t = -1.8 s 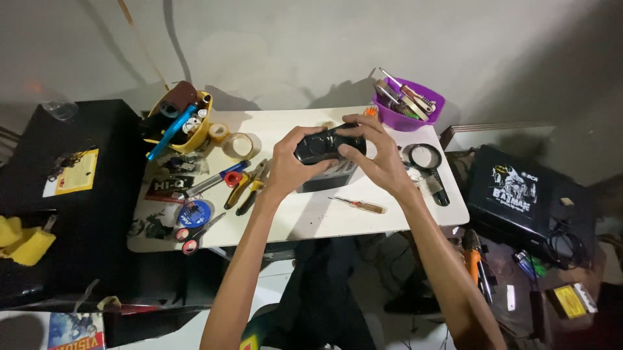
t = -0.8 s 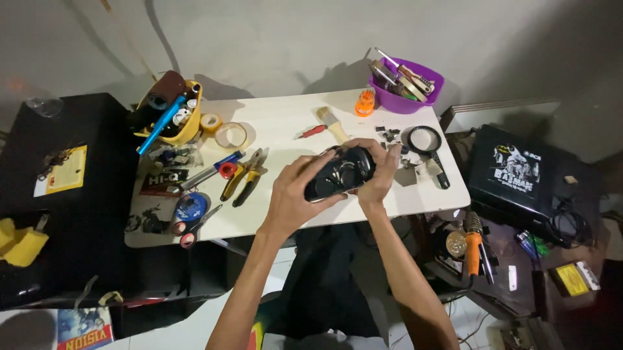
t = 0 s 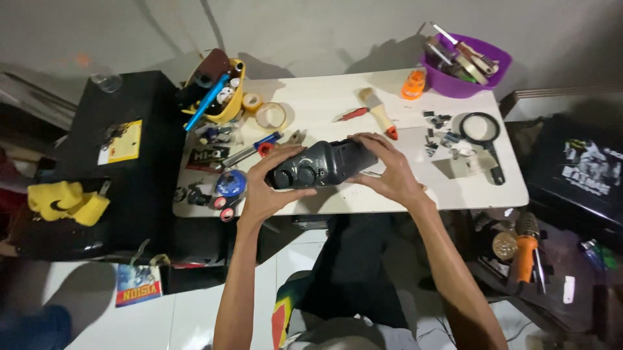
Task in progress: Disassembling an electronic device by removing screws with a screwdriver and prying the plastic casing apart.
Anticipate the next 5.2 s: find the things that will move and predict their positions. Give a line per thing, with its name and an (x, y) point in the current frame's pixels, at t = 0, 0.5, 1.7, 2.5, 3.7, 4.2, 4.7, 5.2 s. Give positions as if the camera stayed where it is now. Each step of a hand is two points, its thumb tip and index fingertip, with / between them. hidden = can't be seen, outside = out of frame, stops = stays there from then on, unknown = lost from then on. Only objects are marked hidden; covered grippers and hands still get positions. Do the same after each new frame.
black plastic radio: (321, 164) (324, 171) (338, 158) (324, 153) (333, 166) (339, 163) stops
small screwdriver with amber handle: (393, 185) (393, 185) hidden hidden hidden (405, 205) (400, 251) (395, 302)
left hand: (318, 192)/(301, 154) (314, 206)/(299, 159) (315, 193)/(304, 168) (355, 202)/(338, 166) (396, 274)/(408, 266) (376, 349)/(383, 349) unknown
right hand: (346, 178)/(353, 138) (330, 187)/(329, 156) (392, 171)/(399, 160) (364, 153)/(348, 126) (361, 183)/(365, 173) (390, 199)/(389, 188) (399, 241)/(395, 221) (379, 287)/(380, 273)

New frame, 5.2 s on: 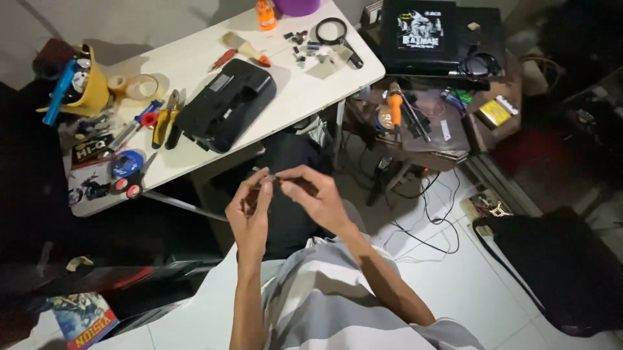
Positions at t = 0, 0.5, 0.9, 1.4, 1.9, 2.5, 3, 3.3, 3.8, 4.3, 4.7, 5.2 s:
small screwdriver with amber handle: (282, 182) (275, 186) (277, 173) (271, 149) (262, 137) (271, 73) (284, 73) (291, 78) (269, 120) (261, 118) stops
left hand: (269, 185)/(270, 180) (268, 182)/(272, 185) (276, 171)/(274, 177) (269, 148)/(272, 153) (263, 139)/(263, 140) (185, 132)/(183, 147) (205, 133)/(178, 132) (209, 128)/(174, 115) (214, 126)/(188, 113) (214, 126)/(187, 112) (216, 127)/(191, 114) (216, 127)/(194, 114)
right hand: (283, 187)/(281, 176) (271, 190)/(272, 182) (280, 178)/(281, 174) (274, 155)/(275, 151) (273, 146)/(269, 142) (250, 94)/(273, 91) (261, 98)/(284, 93) (269, 100)/(289, 96) (273, 123)/(267, 118) (263, 121)/(258, 117) (259, 120)/(253, 116) (256, 120)/(254, 117)

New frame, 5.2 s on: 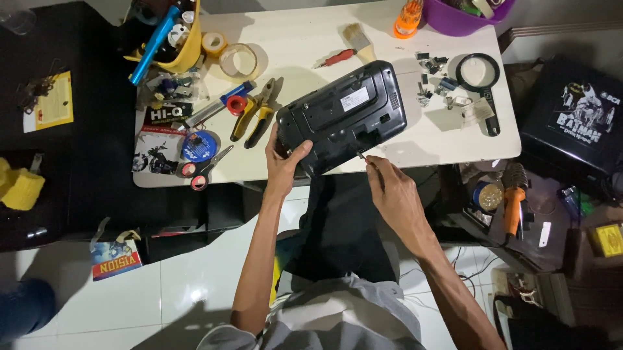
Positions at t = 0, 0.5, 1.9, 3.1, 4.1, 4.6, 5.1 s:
black plastic radio: (342, 118) (341, 117) (353, 120) (341, 125) (346, 120) (349, 115) (353, 112)
small screwdriver with amber handle: (368, 161) (368, 160) (375, 160) (376, 155) (373, 153) (373, 148) (373, 144)
left hand: (314, 143)/(294, 117) (317, 144)/(298, 119) (329, 170)/(312, 143) (314, 170)/(312, 135) (327, 173)/(318, 141) (331, 173)/(326, 140) (341, 173)/(336, 147)
right hand: (369, 165)/(365, 157) (369, 167)/(365, 158) (380, 170)/(370, 158) (375, 169)/(372, 158) (373, 155)/(366, 153) stops

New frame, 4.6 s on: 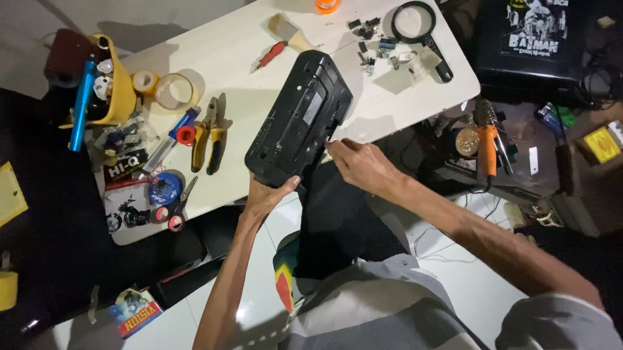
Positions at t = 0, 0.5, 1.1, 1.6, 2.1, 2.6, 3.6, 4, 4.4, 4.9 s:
black plastic radio: (299, 121) (299, 117) (296, 116) (298, 118) (297, 117) (297, 113) (299, 116) (299, 120) (298, 115) (287, 116)
small screwdriver with amber handle: (333, 146) (332, 142) (335, 144) (337, 140) (332, 143) (337, 143) (335, 144) (334, 145) (337, 147) (344, 167)
left hand: (300, 182)/(287, 151) (308, 181)/(296, 155) (304, 179)/(294, 154) (306, 182)/(295, 155) (305, 180)/(293, 151) (300, 178)/(286, 151) (305, 180)/(294, 152) (307, 181)/(294, 153) (304, 177)/(293, 150) (282, 167)/(258, 143)
right hand: (337, 152)/(329, 148) (337, 150)/(331, 145) (332, 149)/(328, 142) (334, 143)/(329, 141) (335, 148)/(330, 146) (331, 150)/(330, 135) (333, 149)/(331, 142) (332, 150)/(330, 151) (332, 140)/(328, 147) (344, 163)/(339, 169)

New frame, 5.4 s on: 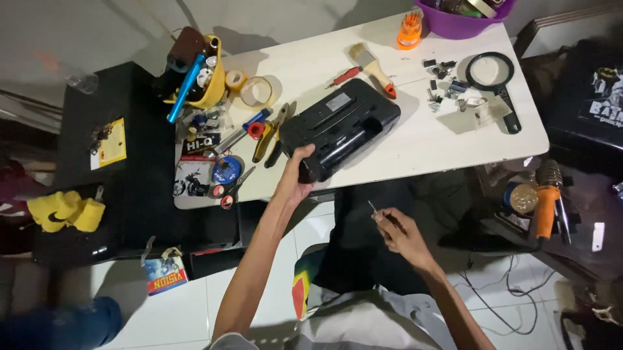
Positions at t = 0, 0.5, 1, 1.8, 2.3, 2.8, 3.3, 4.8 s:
black plastic radio: (339, 128) (336, 116) (333, 115) (347, 126) (348, 123) (331, 130) (327, 134) (384, 142)
small screwdriver with amber handle: (380, 215) (378, 233) (380, 235) (379, 238) (378, 237) (402, 256) hidden hidden
long steel-shaft screwdriver: (563, 219) (563, 219) (563, 219) (563, 219) (563, 219) (563, 219) (563, 219) (500, 177)
left hand: (317, 140)/(312, 143) (288, 112)/(312, 121) (283, 110)/(309, 125) (316, 133)/(325, 133) (321, 129)/(331, 130) (306, 143)/(306, 146) (300, 152)/(308, 146) (420, 200)/(427, 197)
right hand: (377, 214)/(377, 223) (377, 236)/(372, 239) (379, 238)/(374, 241) (378, 240)/(375, 245) (378, 238)/(376, 244) (399, 253)/(403, 271) (568, 248)/(568, 250) (506, 205)/(514, 223)

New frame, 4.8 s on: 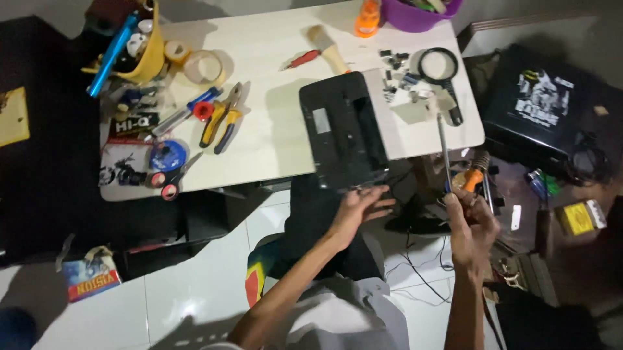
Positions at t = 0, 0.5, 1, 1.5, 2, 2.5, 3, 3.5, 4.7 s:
black plastic radio: (343, 130) (353, 128) (341, 122) (341, 122) (319, 132) (316, 123) stops
long steel-shaft screwdriver: (446, 167) (434, 177) (364, 180) (359, 174) (368, 139) (376, 162) (370, 196) (345, 205) (313, 208)
left hand: (375, 189)/(381, 186) (355, 218)/(361, 207) (313, 104)/(292, 82) (319, 95)/(302, 74) (290, 144)/(257, 139) (242, 293)/(216, 251) (250, 334)/(239, 322) (322, 216)/(318, 213) (316, 206)/(319, 203)
right hand: (451, 193)/(457, 209) (448, 206)/(454, 203) (368, 202)/(364, 204) (367, 197)/(361, 201) (378, 161)/(373, 167) (391, 188)/(388, 186) (382, 223)/(383, 224) (347, 235)/(347, 228) (308, 238)/(307, 243)

